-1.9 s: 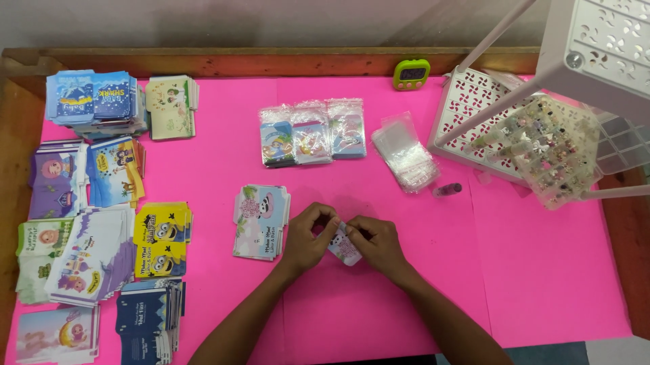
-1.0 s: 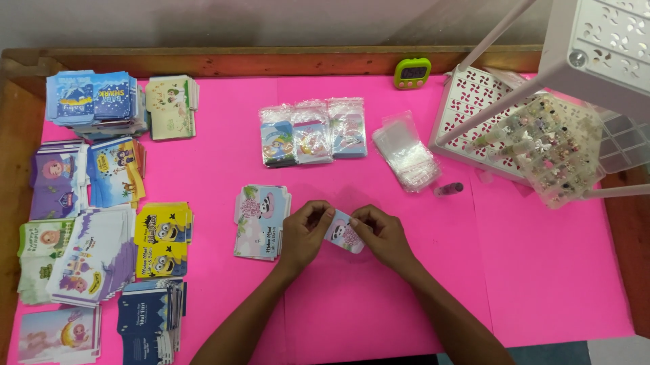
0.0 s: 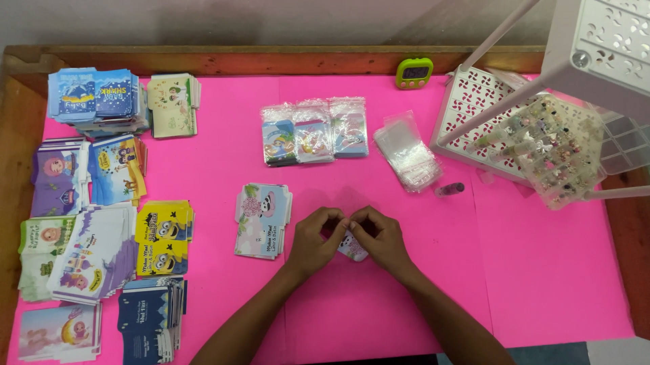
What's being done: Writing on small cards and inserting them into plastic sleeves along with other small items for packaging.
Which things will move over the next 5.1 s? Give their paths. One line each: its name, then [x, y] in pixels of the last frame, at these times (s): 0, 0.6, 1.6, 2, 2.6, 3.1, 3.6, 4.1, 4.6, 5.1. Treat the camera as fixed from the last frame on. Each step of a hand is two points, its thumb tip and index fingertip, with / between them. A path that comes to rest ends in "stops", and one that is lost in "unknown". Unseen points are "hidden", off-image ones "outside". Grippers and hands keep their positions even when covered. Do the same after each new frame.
folded panda card: [351, 243] [323, 221] [356, 205] [346, 198] [343, 236] [345, 244] [344, 225] [341, 217] [359, 223] [354, 221]
clear plastic sleeve: [407, 152] [407, 152] [407, 152] [407, 152] [407, 152] [407, 152] [407, 152] [406, 148] [405, 150] [333, 185]
left hand: [348, 220]/[346, 220] [303, 199]/[309, 203] [347, 217]/[343, 212] [338, 212]/[334, 206] [339, 217]/[336, 217] [342, 220]/[342, 220] [334, 214]/[330, 204] [349, 232]/[345, 216] [360, 249]/[361, 219] [340, 219]/[316, 184]
right hand: [351, 225]/[349, 223] [359, 222]/[355, 221] [351, 222]/[363, 198] [368, 211]/[384, 188] [355, 219]/[355, 212] [353, 223]/[351, 225] [394, 189]/[404, 171] [377, 190]/[404, 169] [376, 190]/[401, 168] [340, 228]/[350, 191]

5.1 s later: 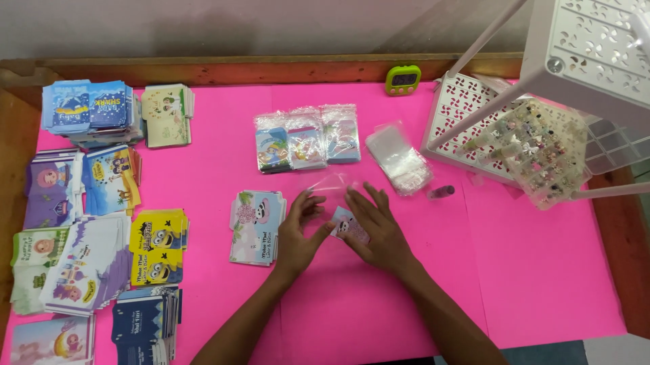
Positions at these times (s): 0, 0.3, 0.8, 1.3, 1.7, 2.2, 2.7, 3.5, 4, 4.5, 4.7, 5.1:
folded panda card: [348, 225] [344, 226] [347, 225] [367, 212] [354, 214] [346, 217] [342, 215] [336, 212] [330, 206] stops
clear plastic sleeve: [327, 190] [311, 202] [309, 204] [313, 208] [319, 208] [322, 210] [326, 210] [327, 208] [329, 205] [332, 205] stops
left hand: [335, 223]/[311, 190] [313, 208]/[304, 189] [312, 207]/[307, 191] [315, 207]/[310, 192] [322, 212]/[316, 195] [323, 210]/[317, 194] [325, 214]/[316, 194] [326, 217]/[318, 193] [331, 216]/[319, 197] [335, 220]/[319, 196] [328, 218]/[321, 205] [333, 217]/[331, 215]
right hand: [335, 233]/[344, 196] [352, 217]/[352, 207] [345, 230]/[349, 207] [375, 212]/[378, 197] [362, 214]/[369, 200] [360, 213]/[357, 200] [360, 214]/[364, 197] [358, 214]/[363, 206] [364, 212]/[373, 201] [355, 220]/[355, 214] stops

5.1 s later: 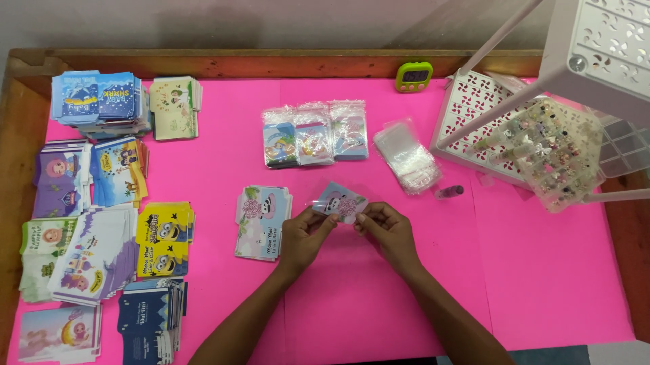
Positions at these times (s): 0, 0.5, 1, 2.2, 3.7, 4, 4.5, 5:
folded panda card: [340, 203] [340, 203] [339, 205] [344, 204] [350, 209] [351, 211] [367, 226] [374, 234]
clear plastic sleeve: [341, 203] [342, 204] [342, 206] [349, 202] [350, 200] [351, 201] [370, 218] [376, 225]
left hand: [339, 214]/[337, 212] [337, 215]/[332, 213] [333, 213]/[330, 205] [328, 209]/[327, 206] [335, 217]/[334, 212] [335, 217]/[335, 212] [348, 234]/[339, 217] [357, 239]/[349, 231]
right hand: [360, 218]/[360, 214] [361, 218]/[361, 213] [362, 218]/[362, 212] [366, 210]/[371, 202] [363, 215]/[365, 212] [364, 215]/[366, 214] [349, 228]/[352, 222] [360, 219]/[366, 218]

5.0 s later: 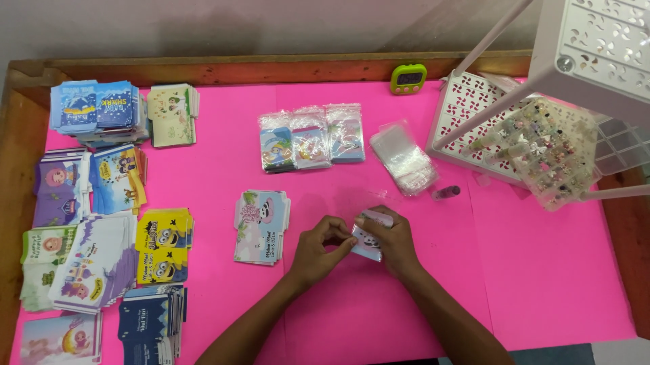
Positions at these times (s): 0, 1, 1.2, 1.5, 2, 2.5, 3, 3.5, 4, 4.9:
folded panda card: [371, 235] [351, 214] [350, 214] [340, 204] [349, 229] [321, 233] [339, 215] [361, 180] [340, 147] [341, 142]
clear plastic sleeve: [373, 226] [352, 205] [351, 206] [337, 195] [345, 219] [317, 228] [335, 207] [360, 171] [339, 139] [341, 135]
left hand: [354, 240]/[346, 232] [342, 224]/[340, 222] [339, 224]/[338, 222] [330, 219]/[327, 219] [352, 240]/[342, 222] [321, 215]/[323, 217] [331, 217]/[329, 213] [336, 224]/[331, 209] [335, 230]/[332, 217] [335, 232]/[334, 219]
right hand: [357, 220]/[362, 220] [342, 231]/[345, 218] [346, 230]/[350, 217] [373, 210]/[374, 196] [363, 219]/[356, 221] [347, 235]/[344, 241] [352, 222]/[351, 219] [369, 194]/[379, 181] [353, 162]/[365, 151] [333, 166]/[332, 150]

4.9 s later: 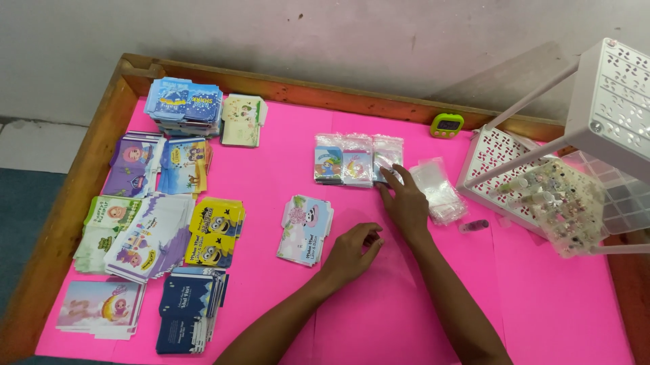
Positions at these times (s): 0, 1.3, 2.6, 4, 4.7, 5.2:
unfolded panda card with white back: [304, 230] [303, 231] [373, 226] [368, 224] stops
small purple glue stick: [474, 226] [474, 226] [474, 226] [391, 262] [400, 252] [394, 230]
left hand: [381, 240]/[380, 229] [303, 213]/[294, 203] [379, 250]/[383, 239] [368, 240]/[375, 237] stops
right hand: [379, 184]/[380, 170] [395, 244]/[393, 232] [466, 225]/[506, 225] [388, 257]/[393, 254] [393, 248]/[401, 245] [391, 229]/[397, 225]

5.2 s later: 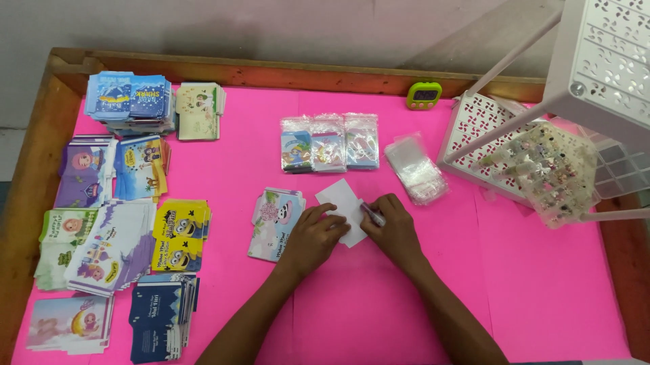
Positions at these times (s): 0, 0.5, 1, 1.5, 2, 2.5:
small purple glue stick: [373, 214] [377, 222] [380, 236] [378, 227] [371, 212] [371, 247]
right hand: [366, 215]/[372, 211] [371, 224]/[378, 219] [374, 237]/[381, 232] [370, 227]/[377, 221] [364, 213]/[371, 208] [366, 248]/[370, 245]

